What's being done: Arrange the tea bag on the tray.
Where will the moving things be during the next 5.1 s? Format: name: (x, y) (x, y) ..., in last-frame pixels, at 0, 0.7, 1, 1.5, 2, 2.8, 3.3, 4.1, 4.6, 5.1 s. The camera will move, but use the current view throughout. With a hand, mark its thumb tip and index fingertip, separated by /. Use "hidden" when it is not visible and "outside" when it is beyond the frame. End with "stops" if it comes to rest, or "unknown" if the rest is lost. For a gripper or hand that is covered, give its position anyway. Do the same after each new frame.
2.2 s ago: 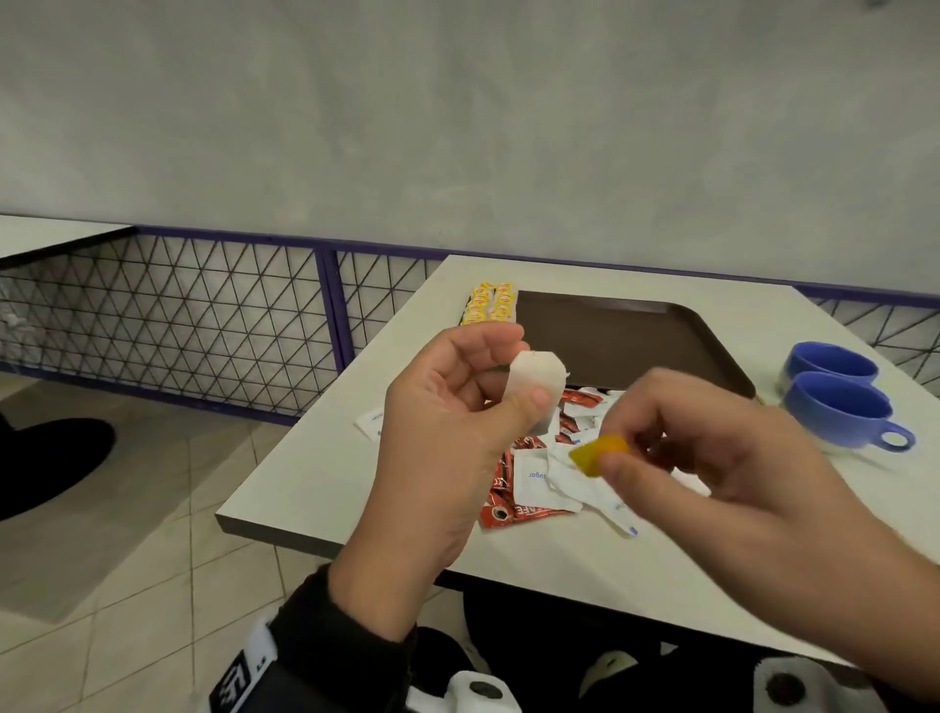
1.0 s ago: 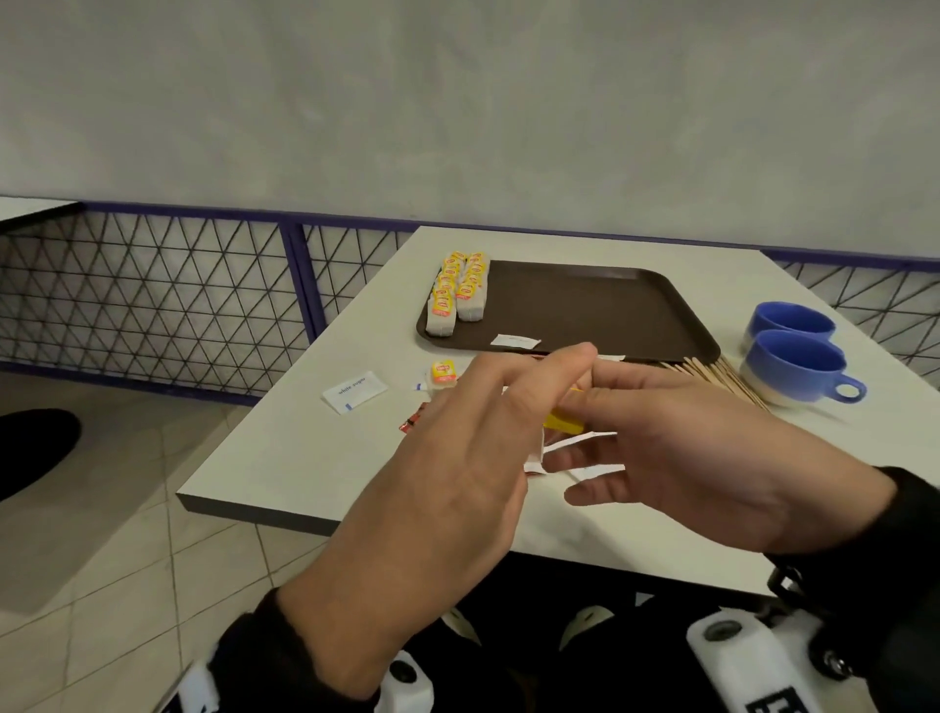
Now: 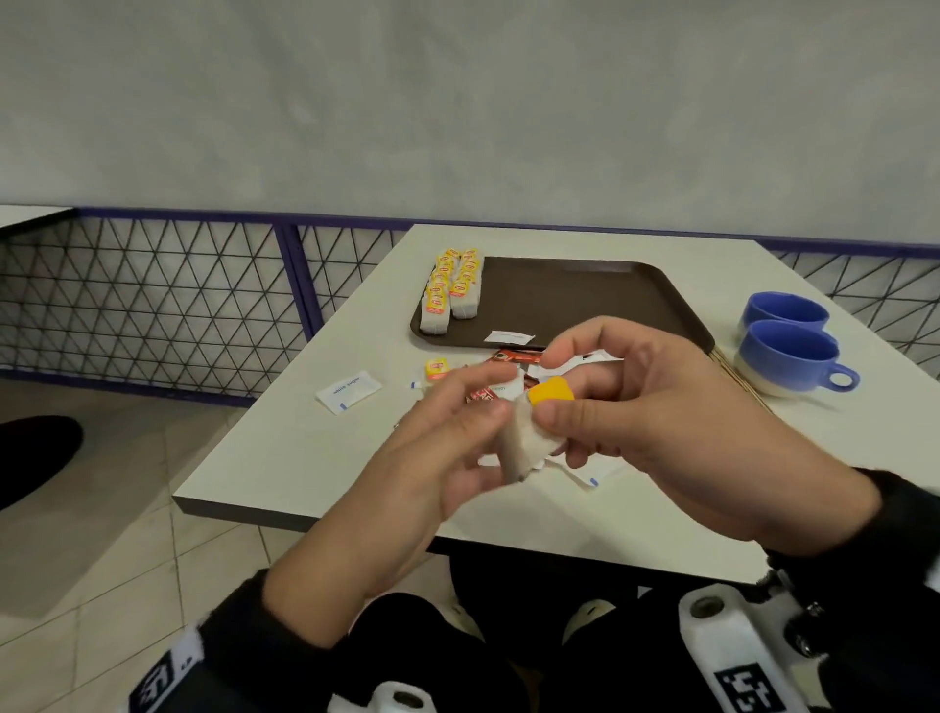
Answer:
tea bag with yellow tag: (524, 429) (531, 424) (533, 430) (518, 421) (521, 406) (521, 407) (488, 408) (460, 302) (462, 304) hidden
left hand: (507, 412)/(520, 374) (525, 428)/(508, 395) (523, 432)/(512, 401) (517, 426)/(504, 394) (514, 415)/(488, 395) (508, 416)/(519, 408) (475, 419)/(481, 414) (382, 416)/(385, 419) unknown
right hand: (542, 421)/(544, 378) (566, 384)/(587, 401) (552, 410)/(572, 414) (551, 418)/(551, 398) (542, 389)/(545, 389) (527, 398)/(530, 384) (486, 398)/(478, 363) (457, 296)/(452, 279) (462, 276)/(468, 270) (456, 321)/(452, 322)

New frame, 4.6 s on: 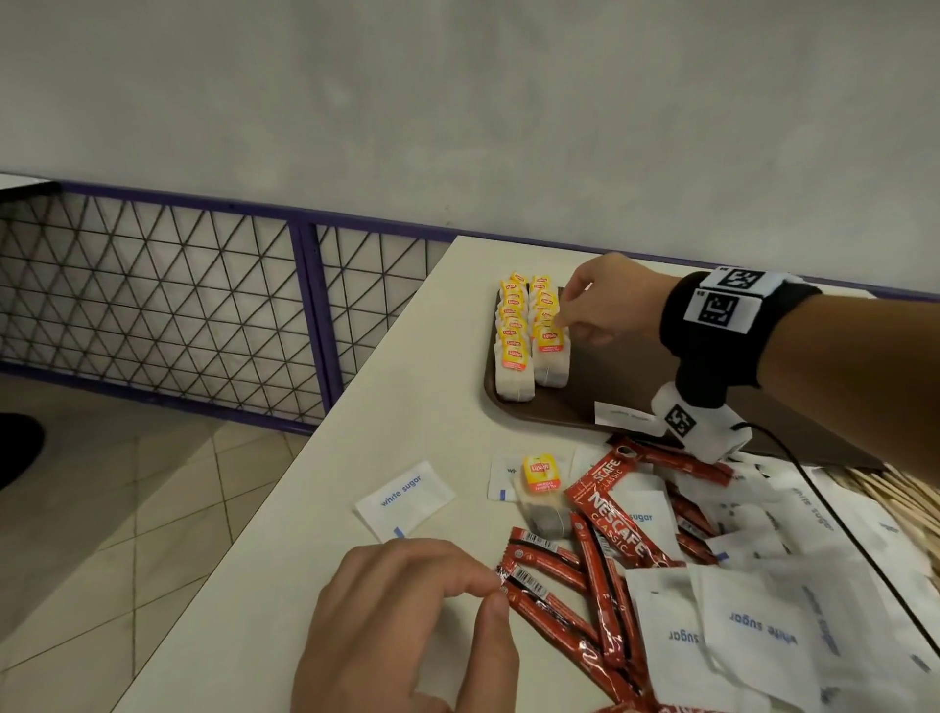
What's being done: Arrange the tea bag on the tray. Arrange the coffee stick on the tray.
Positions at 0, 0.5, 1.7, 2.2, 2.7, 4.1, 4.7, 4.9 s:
tea bag with yellow tag: (543, 492) (543, 492) (561, 374) (555, 370) (556, 362) stops
pile of white sugar packets: (786, 595) (786, 595) (786, 595) (786, 595) (786, 595) (771, 668) (763, 645) (770, 657)
right hand: (555, 319)/(562, 312) (548, 384)/(542, 385) (563, 364)/(571, 363) (557, 362)/(565, 360) (715, 368)/(711, 376) (848, 703)/(737, 554) (770, 550)/(718, 497) (725, 521)/(679, 468)

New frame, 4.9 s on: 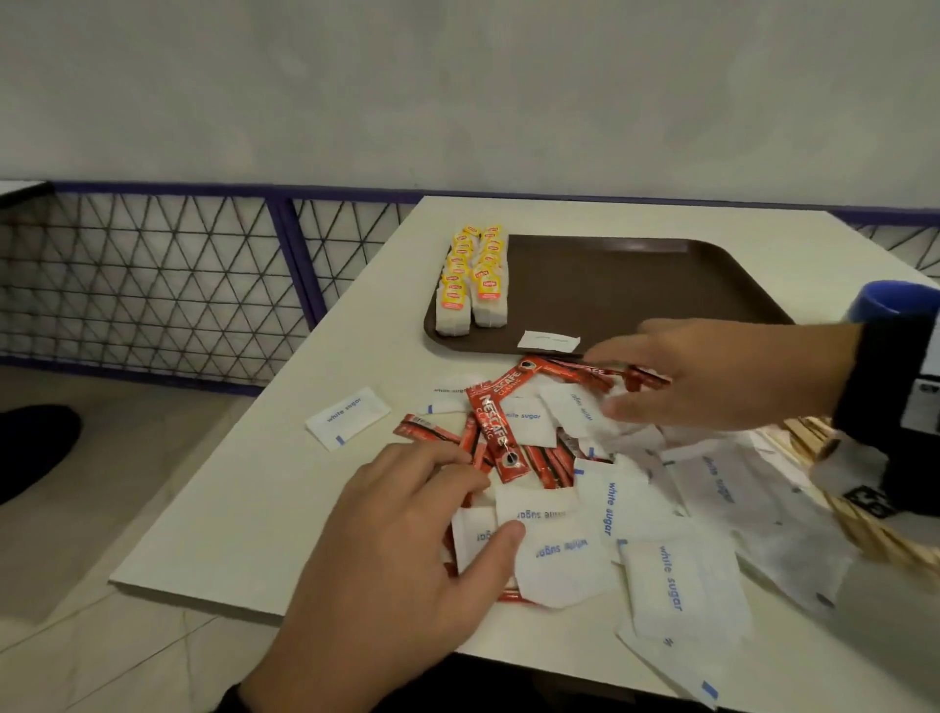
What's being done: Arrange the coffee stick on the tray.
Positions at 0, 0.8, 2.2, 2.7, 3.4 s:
pile of white sugar packets: (646, 515) (636, 488) stops
pair of red Nescafe sticks: (570, 372) (587, 387) (512, 306) (490, 291) (507, 293)
left hand: (512, 536)/(486, 499) (483, 482)/(468, 466) (508, 318)/(495, 335) (453, 261)/(446, 302) (509, 276)/(506, 281)
right hand: (592, 405)/(573, 372) (597, 380)/(622, 381) (588, 349)/(542, 333) (579, 346)/(557, 338) (509, 277)/(509, 278)

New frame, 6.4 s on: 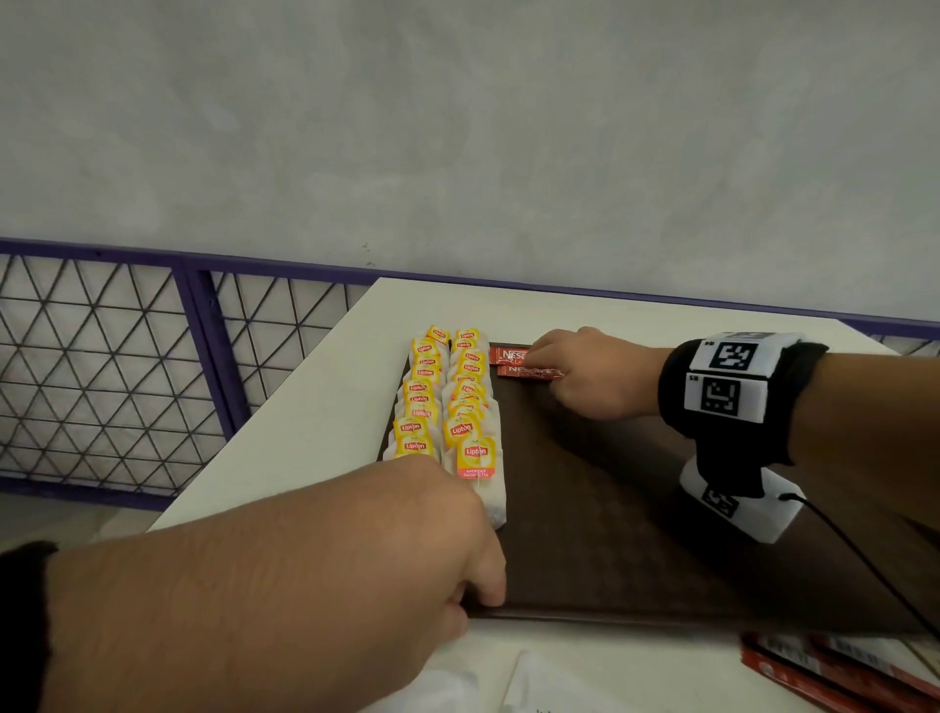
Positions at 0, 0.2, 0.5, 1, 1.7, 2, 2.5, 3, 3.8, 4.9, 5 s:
red Nescafe stick: (815, 678) (815, 678) (815, 678) (815, 678) (815, 678) (815, 678) (815, 678) (815, 678) (815, 678) (768, 627) (803, 581)

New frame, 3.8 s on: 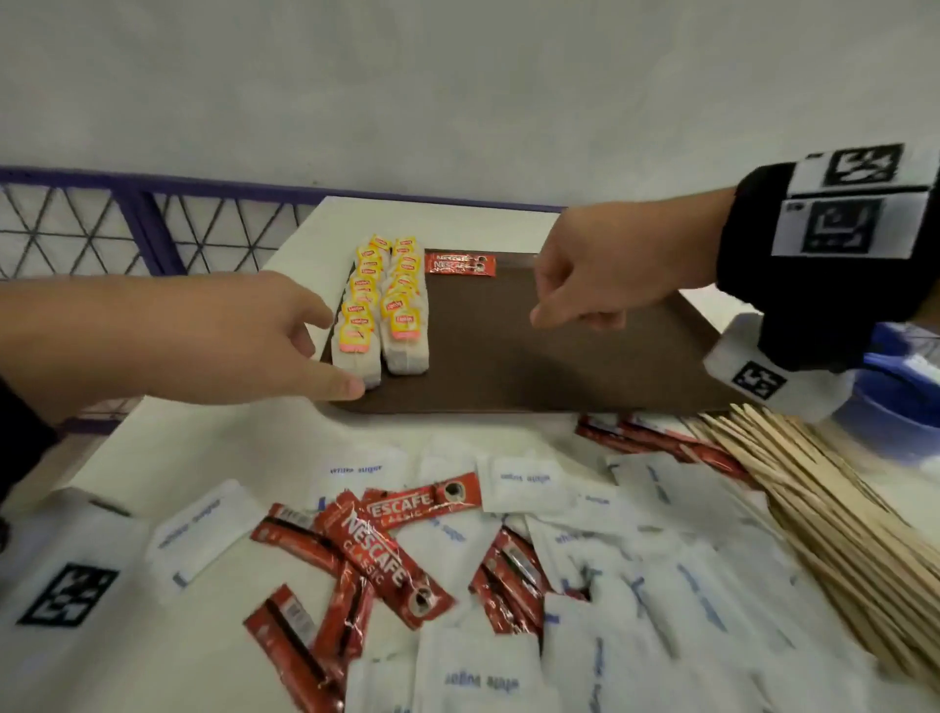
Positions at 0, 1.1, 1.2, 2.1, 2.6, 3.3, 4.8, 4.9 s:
red Nescafe stick: (629, 440) (597, 415) (609, 375) (359, 531) (280, 488) (240, 625) hidden hidden
red Nescafe stick: (383, 559) (383, 559) (383, 559) (238, 527) (310, 569) (270, 591) hidden hidden
left hand: (382, 386)/(344, 321) outside/(423, 699) outside/(416, 698) (106, 660)/outside (191, 671)/(147, 667) (189, 711)/(209, 639) unknown
right hand: (531, 312)/(571, 322) (614, 435)/(633, 448) (608, 407)/(635, 424) (354, 607)/(429, 569) (241, 581)/(298, 585) (218, 708)/(247, 633) unknown

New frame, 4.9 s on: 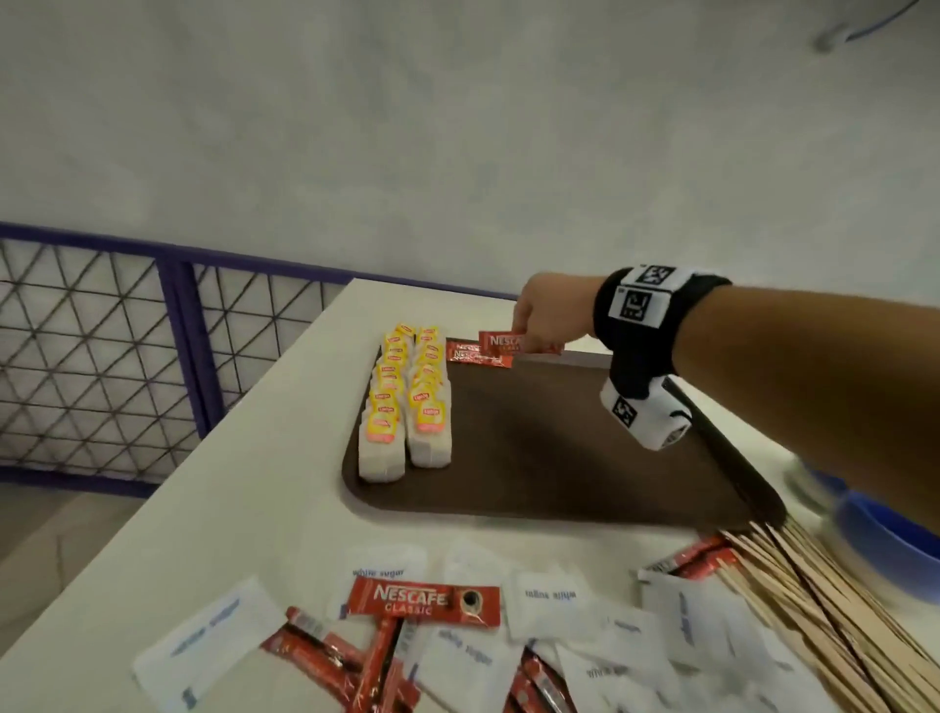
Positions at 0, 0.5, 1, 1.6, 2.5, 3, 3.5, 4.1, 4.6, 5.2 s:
red Nescafe stick: (425, 601) (425, 601) (425, 601) (425, 601) (425, 601) (395, 592) outside outside outside outside
red Nescafe stick: (382, 665) (382, 665) (382, 665) (382, 665) (382, 665) (382, 665) (385, 651) (463, 691) outside outside

